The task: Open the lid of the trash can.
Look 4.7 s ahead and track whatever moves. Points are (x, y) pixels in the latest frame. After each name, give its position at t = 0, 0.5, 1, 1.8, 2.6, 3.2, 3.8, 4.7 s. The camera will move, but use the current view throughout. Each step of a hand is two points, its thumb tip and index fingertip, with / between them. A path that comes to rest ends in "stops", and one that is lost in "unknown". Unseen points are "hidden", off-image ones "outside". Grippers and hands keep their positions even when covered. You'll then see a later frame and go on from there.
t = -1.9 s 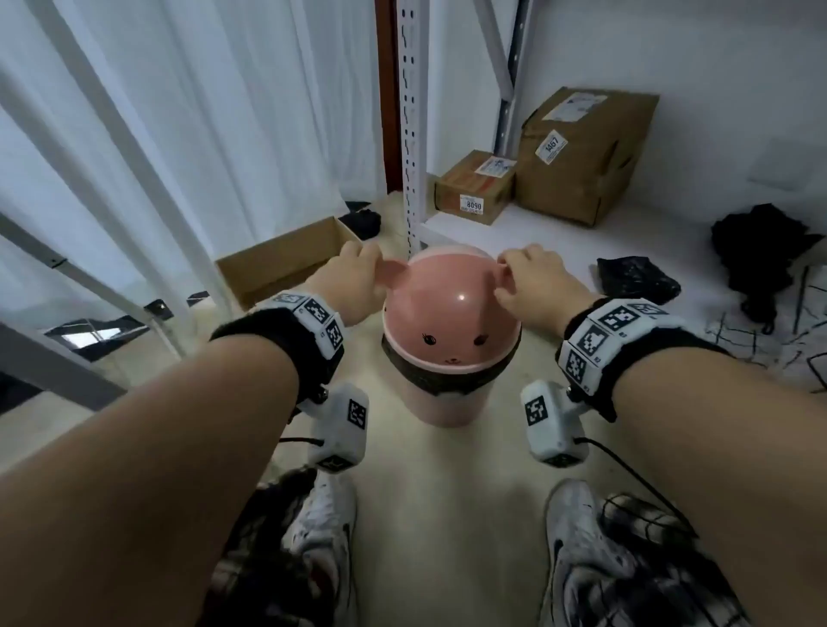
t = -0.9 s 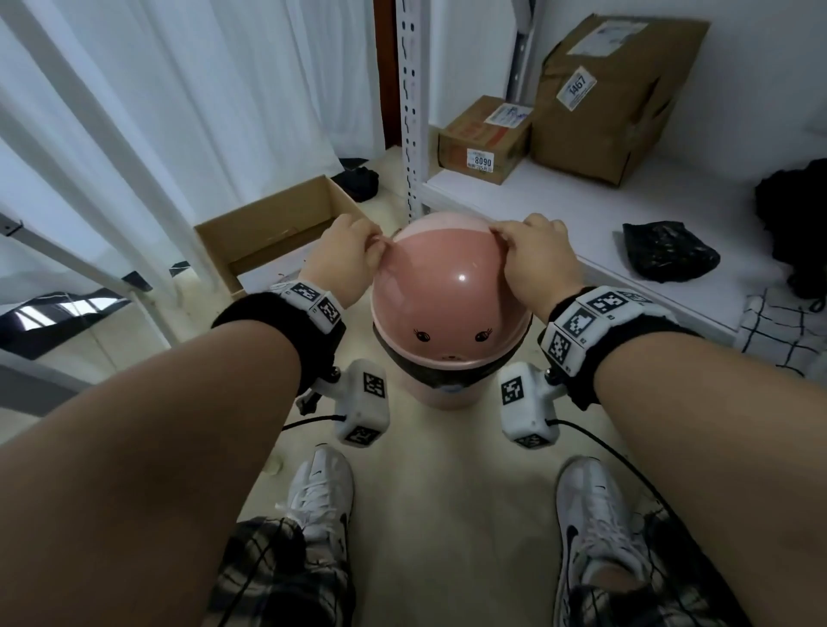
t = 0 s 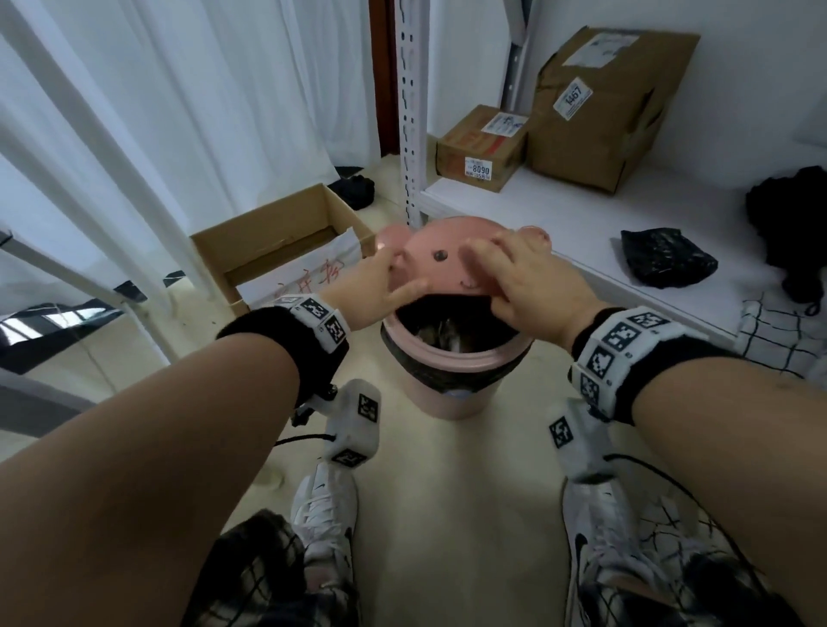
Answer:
pink bear-face trash can lid: (450, 256) (455, 230) (461, 235) (484, 237) (508, 231) (504, 250) (543, 258) (498, 235)
pink plastic trash can: (452, 390) (452, 390) (452, 390) (464, 389) (466, 370) (443, 380) (458, 394) (465, 387)
black garbage bag with blue drawstring: (452, 334) (452, 334) (452, 334) (484, 307) (494, 326) (480, 348) (493, 347) (486, 350)
left hand: (432, 284)/(404, 257) (429, 305)/(405, 244) (407, 327)/(392, 345) (436, 299)/(425, 315) (470, 273)/(463, 301) (468, 351)/(411, 266) (491, 358)/(441, 278) (431, 287)/(425, 296)
right hand: (496, 300)/(470, 244) (489, 299)/(488, 226) (449, 359)/(448, 356) (466, 344)/(473, 332) (480, 308)/(482, 293) (447, 317)/(465, 307) (475, 326)/(484, 316) (455, 325)/(465, 313)

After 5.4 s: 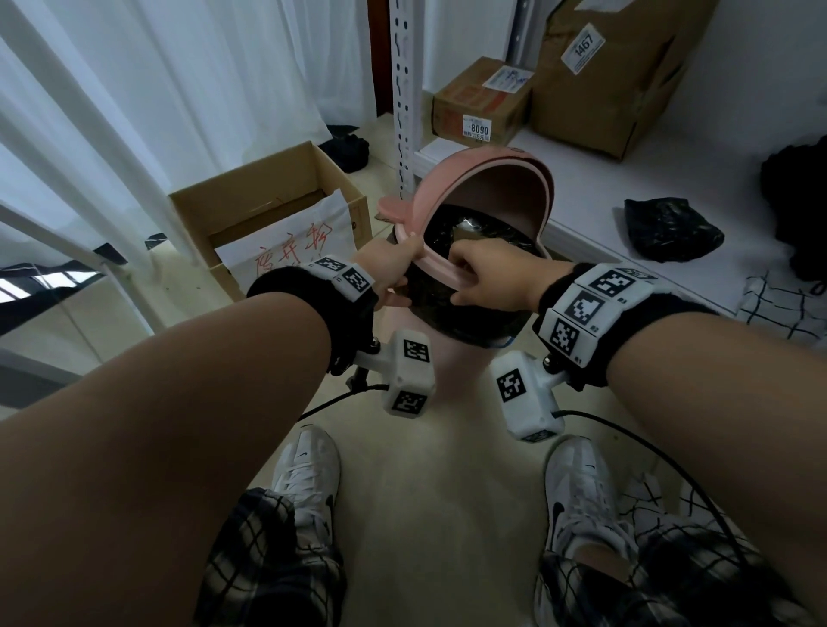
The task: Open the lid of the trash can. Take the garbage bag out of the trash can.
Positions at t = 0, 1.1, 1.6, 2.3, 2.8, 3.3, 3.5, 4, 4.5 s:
pink bear-face trash can lid: (478, 191) (495, 131) (510, 143) (278, 282) (299, 298) (350, 338) (346, 339) (317, 349) (317, 349)
pink plastic trash can: (455, 354) (431, 386) (482, 389) (482, 389) (482, 389) (466, 384) (461, 385) (427, 409) (449, 412)
black garbage bag with blue drawstring: (468, 313) (438, 313) (478, 321) (478, 321) (478, 321) (535, 299) (520, 293) (447, 316) (452, 329)
left hand: (424, 249)/(420, 260) (365, 287)/(364, 289) (448, 252)/(411, 259) (309, 291)/(321, 291) (349, 353)/(320, 352) (357, 352)/(358, 345) (342, 356)/(341, 348) (337, 291)/(338, 280) (374, 313)/(368, 308)
right hand: (450, 298)/(455, 275) (460, 259)/(462, 237) (510, 259)/(501, 246) (396, 280)/(371, 278) (431, 284)/(423, 262) (429, 291)/(435, 271) (419, 298)/(419, 282) (376, 338)/(369, 301) (482, 305)/(474, 283)

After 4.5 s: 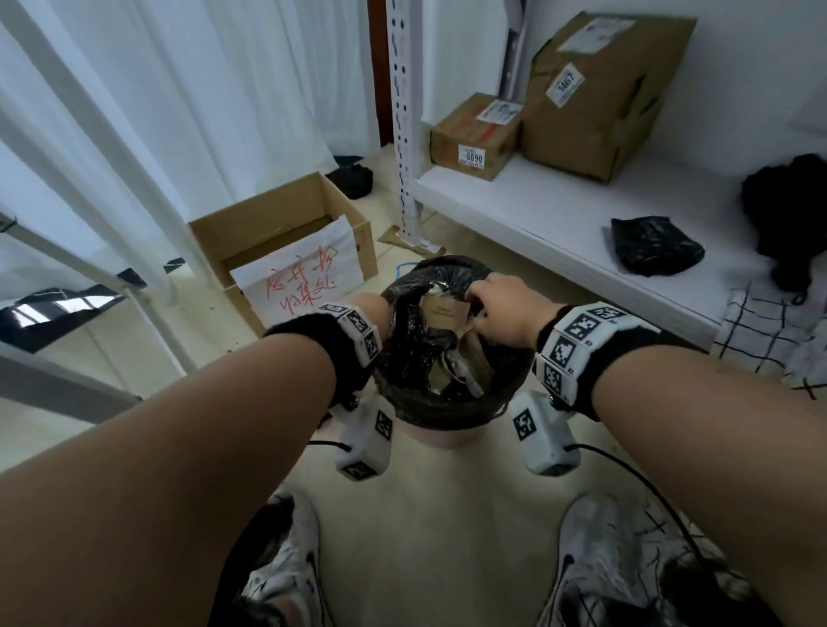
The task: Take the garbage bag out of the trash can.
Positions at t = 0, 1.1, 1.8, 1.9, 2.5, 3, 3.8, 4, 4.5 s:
pink plastic trash can: (448, 421) (437, 406) stops
black garbage bag with blue drawstring: (450, 343) (431, 328) (429, 329) (432, 323) (442, 314) (449, 309) (440, 303) (441, 299) (446, 306)
left hand: (375, 327)/(370, 323) (360, 258)/(355, 264) (361, 257)/(359, 255) (362, 248)/(359, 246) (392, 291)/(376, 290) (386, 296)/(373, 294) (378, 324)/(368, 279) (425, 363)/(426, 335) (406, 366)/(387, 390)
right hand: (475, 318)/(467, 298) (460, 291)/(448, 283) (445, 255)/(452, 254) (453, 240)/(460, 240) (490, 272)/(509, 239) (525, 354)/(533, 357) (475, 346)/(461, 346) (452, 380)/(454, 325) (451, 341)/(472, 364)

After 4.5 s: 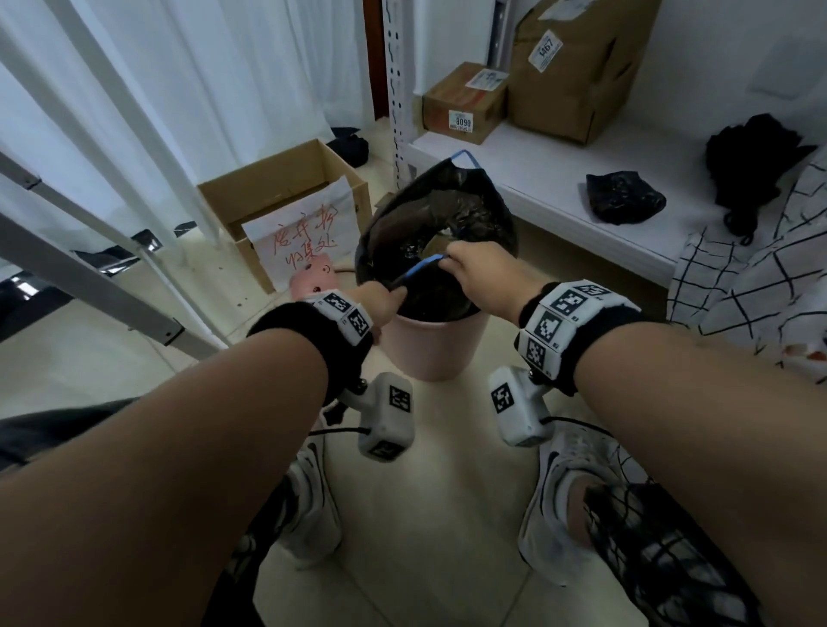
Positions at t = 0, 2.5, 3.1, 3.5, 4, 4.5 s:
pink plastic trash can: (433, 344) (433, 344) (433, 344) (433, 344) (424, 388) (438, 374)
black garbage bag with blue drawstring: (437, 243) (435, 213) (450, 220) (441, 223) (425, 291) (424, 286)
left hand: (403, 288)/(387, 312) (370, 206)/(368, 215) (404, 200)/(387, 211) (388, 197)/(378, 208) (367, 231)/(361, 231) (357, 119)/(360, 139)
right hand: (441, 260)/(458, 277) (452, 209)/(441, 213) (478, 228)/(537, 170) (493, 198)/(512, 194) (473, 245)/(483, 234) (505, 98)/(512, 142)

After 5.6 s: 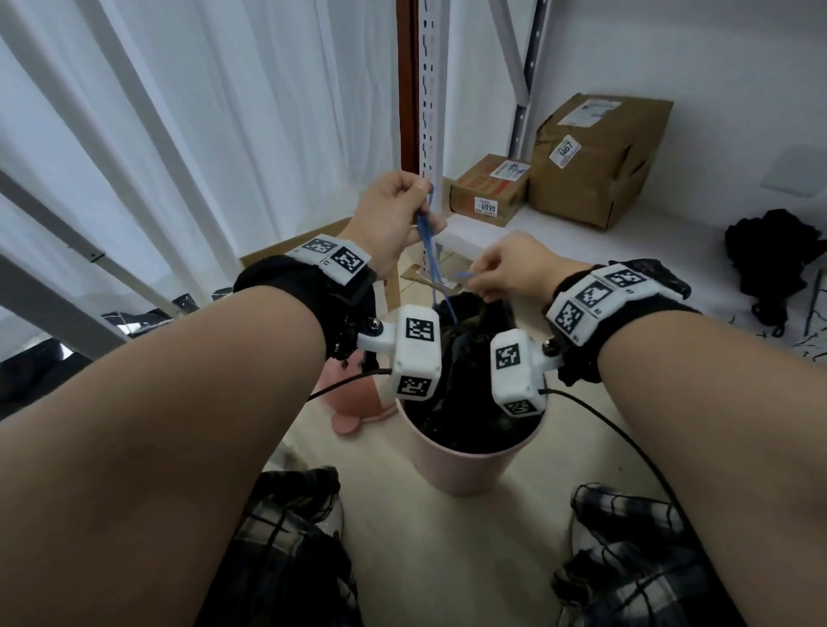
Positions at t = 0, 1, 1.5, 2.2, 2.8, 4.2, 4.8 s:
black garbage bag with blue drawstring: (468, 375) (469, 372) (476, 375) (472, 372) (476, 376) (468, 352) (468, 360)
left hand: (422, 185)/(427, 194) (457, 212)/(468, 235) (463, 195)/(475, 211) (413, 204)/(428, 215) (481, 332)/(472, 327) (443, 253)/(461, 255) (441, 254)/(452, 271)
right hand: (469, 285)/(471, 289) (464, 284)/(470, 289) (465, 293)/(472, 282) (470, 317)/(475, 322) (491, 329)/(487, 329) (451, 280)/(459, 294) (439, 298)/(439, 309)

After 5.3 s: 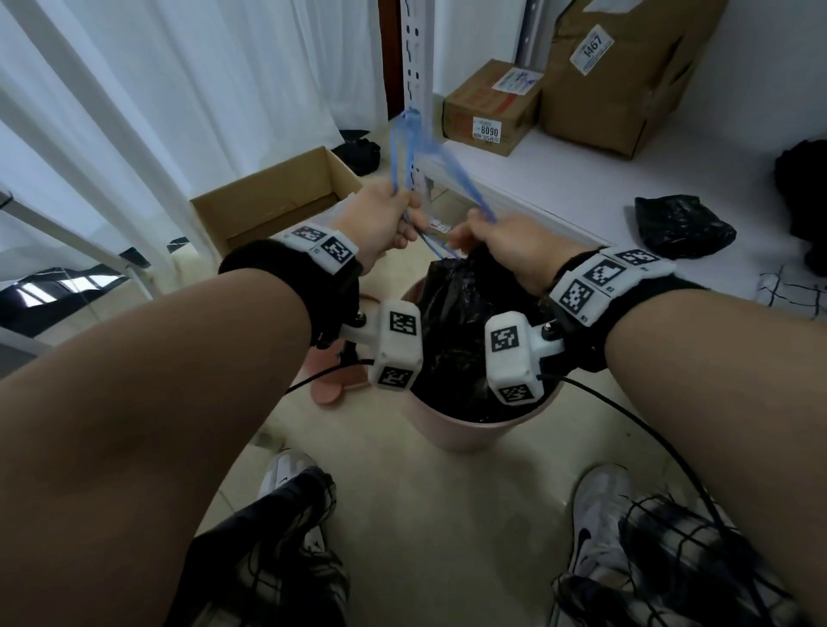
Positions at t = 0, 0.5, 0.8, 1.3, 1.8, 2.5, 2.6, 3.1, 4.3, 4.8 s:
black garbage bag with blue drawstring: (465, 334) (466, 327) (468, 324) (471, 336) (473, 322) (482, 330) (483, 330) (480, 321) stops
left hand: (404, 192)/(417, 205) (433, 158)/(445, 181) (457, 156)/(466, 182) (461, 239)/(414, 259) (419, 144)/(425, 186) (481, 251)/(485, 253) (479, 249)/(481, 252) (471, 224)/(473, 228) (463, 208)/(460, 227) (427, 132)/(440, 156)
right hand: (465, 210)/(448, 245) (451, 226)/(457, 220) (433, 201)/(437, 241) (474, 193)/(472, 233) (474, 194)/(471, 235) (476, 223)/(472, 235) (480, 231)/(477, 237) (475, 222)/(482, 212) (468, 207)/(479, 212) (498, 213)/(501, 239)

